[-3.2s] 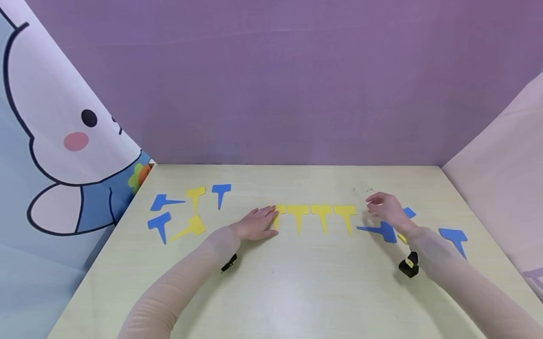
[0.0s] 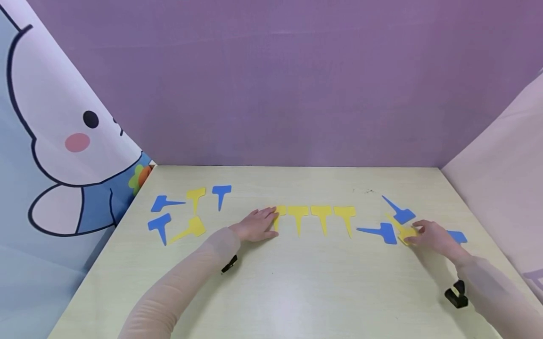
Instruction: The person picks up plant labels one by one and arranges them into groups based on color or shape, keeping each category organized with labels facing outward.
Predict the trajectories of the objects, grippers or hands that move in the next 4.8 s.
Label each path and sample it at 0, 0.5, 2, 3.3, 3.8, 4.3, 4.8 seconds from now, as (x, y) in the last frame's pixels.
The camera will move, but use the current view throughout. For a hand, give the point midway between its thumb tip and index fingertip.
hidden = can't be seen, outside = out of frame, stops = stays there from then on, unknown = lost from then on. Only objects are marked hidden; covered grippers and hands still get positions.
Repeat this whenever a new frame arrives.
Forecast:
yellow T-shaped plant label: (406, 233) (407, 232) (406, 226) (402, 214) (400, 208) (392, 203) (388, 201)
right hand: (408, 234) (410, 236) (414, 229) (412, 209) (408, 201) (399, 194) (392, 191)

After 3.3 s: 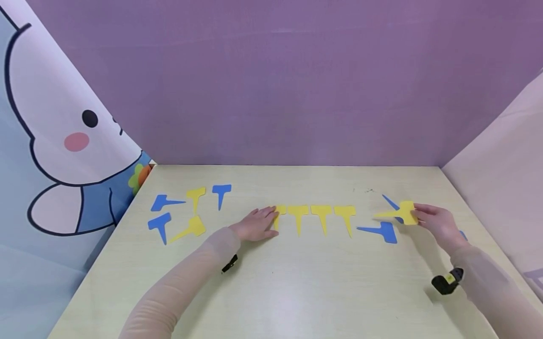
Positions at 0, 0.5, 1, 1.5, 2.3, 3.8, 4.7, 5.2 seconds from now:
yellow T-shaped plant label: (402, 214) (399, 208) (392, 202) (388, 200) (377, 202) (371, 216) stops
right hand: (412, 208) (407, 200) (399, 193) (392, 190) (377, 192) (367, 207) (364, 209) (367, 206)

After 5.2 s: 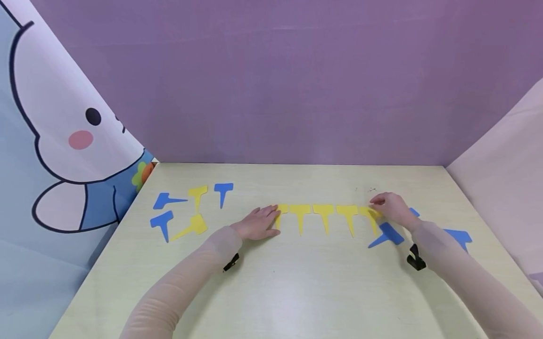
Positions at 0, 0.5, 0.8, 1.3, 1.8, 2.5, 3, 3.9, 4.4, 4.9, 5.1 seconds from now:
right hand: (370, 205) (370, 213) (370, 217) (370, 221) (371, 224) unknown

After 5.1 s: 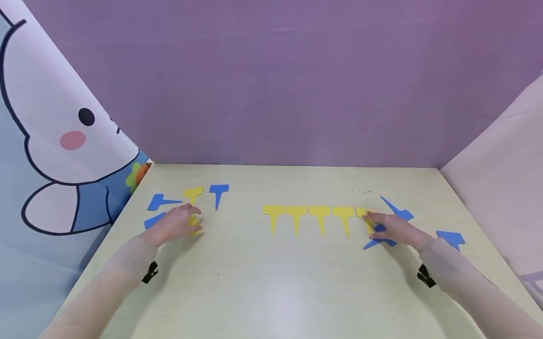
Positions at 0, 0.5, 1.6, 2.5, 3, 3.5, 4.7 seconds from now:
yellow T-shaped plant label: (193, 225) (193, 225) (193, 225) (196, 228) (206, 223) (224, 218) (248, 211)
left hand: (200, 222) (194, 226) (194, 225) (197, 220) (203, 213) (217, 208) (240, 204)

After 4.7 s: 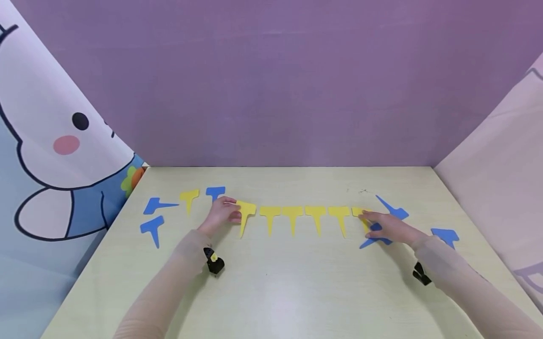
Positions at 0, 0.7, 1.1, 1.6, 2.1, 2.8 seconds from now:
left hand: (236, 205) (239, 205) (240, 207) (237, 208) (230, 207) (205, 199)

